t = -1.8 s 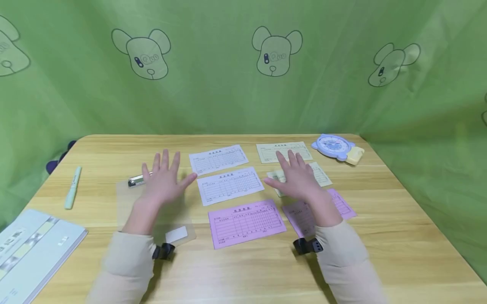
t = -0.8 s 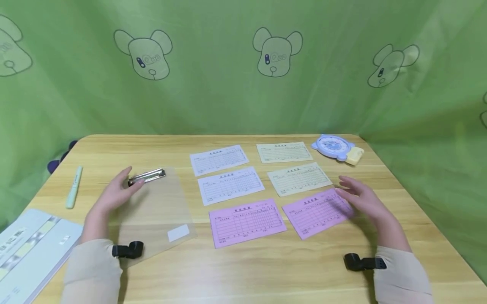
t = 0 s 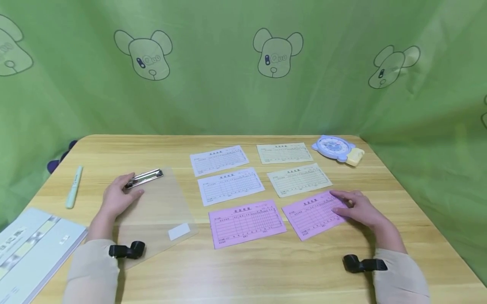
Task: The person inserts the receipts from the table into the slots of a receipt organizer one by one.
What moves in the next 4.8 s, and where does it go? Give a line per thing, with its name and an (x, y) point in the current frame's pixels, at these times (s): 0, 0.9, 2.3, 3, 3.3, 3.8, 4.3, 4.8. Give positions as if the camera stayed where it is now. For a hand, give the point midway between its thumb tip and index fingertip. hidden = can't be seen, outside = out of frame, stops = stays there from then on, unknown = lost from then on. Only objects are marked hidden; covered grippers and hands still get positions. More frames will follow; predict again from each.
pink receipt: (317, 214) (323, 209) (203, 193) (160, 208) (154, 206) (154, 203) (153, 201) (161, 196)
left hand: (152, 180) (151, 180) (157, 180) (161, 180) stops
right hand: (342, 199) (352, 200) (244, 177) (201, 190) (195, 192) (192, 192) (191, 192) (205, 186)

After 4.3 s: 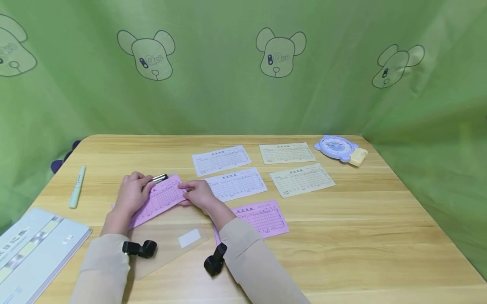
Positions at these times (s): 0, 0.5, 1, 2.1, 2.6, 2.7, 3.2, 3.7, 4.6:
pink receipt: (156, 201) (163, 196) (168, 193) (152, 196) stops
right hand: (193, 192) (207, 186) (211, 185) (192, 188) (192, 186) (192, 186) (192, 186) (205, 185) (282, 189)

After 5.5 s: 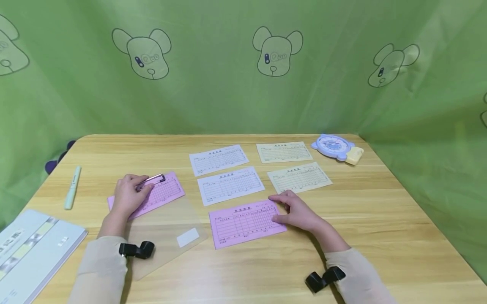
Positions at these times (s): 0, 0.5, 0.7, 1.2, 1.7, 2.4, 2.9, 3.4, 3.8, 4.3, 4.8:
pink receipt: (247, 223) (247, 222) (248, 224) (250, 222) (251, 225) (217, 199) (186, 197) (163, 204) (154, 204) (152, 201) (149, 197)
right hand: (282, 207) (282, 208) (282, 206) (285, 206) (288, 203) (255, 187) (227, 186) (205, 193) (194, 194) (191, 194) (189, 191)

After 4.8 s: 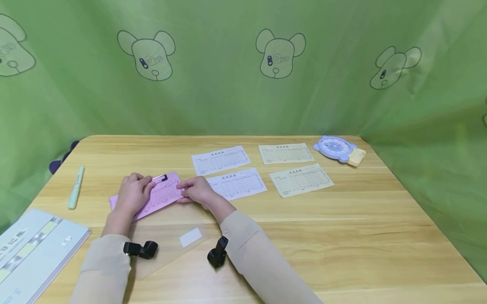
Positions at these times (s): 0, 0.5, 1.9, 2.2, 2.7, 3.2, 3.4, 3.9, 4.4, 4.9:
right hand: (192, 191) (191, 188) (234, 183) (268, 169) (314, 158) (329, 161) (330, 164) (327, 168) (328, 170) (333, 173)

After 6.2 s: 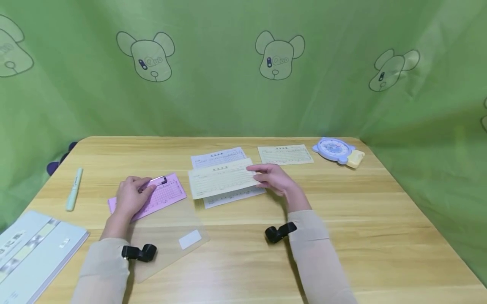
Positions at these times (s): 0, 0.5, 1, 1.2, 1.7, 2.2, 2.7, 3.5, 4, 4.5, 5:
pale yellow receipt: (224, 178) (193, 194) (175, 203) (168, 206) (158, 204) (155, 202) (152, 195) stops
right hand: (263, 173) (232, 183) (216, 191) (209, 193) (195, 195) (193, 193) (190, 189) (189, 189) (198, 190) (227, 181) (259, 172)

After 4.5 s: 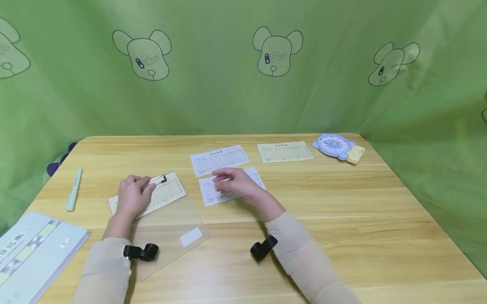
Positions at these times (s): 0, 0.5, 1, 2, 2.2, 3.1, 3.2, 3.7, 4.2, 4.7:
white receipt: (219, 193) (219, 193) (219, 193) (231, 182) (232, 181) (228, 176) (226, 177) (188, 197) (164, 206) (154, 204)
right hand: (226, 179) (258, 169) (267, 171) (265, 175) (266, 173) (267, 174) (264, 174) (233, 184) (209, 191) (195, 193)

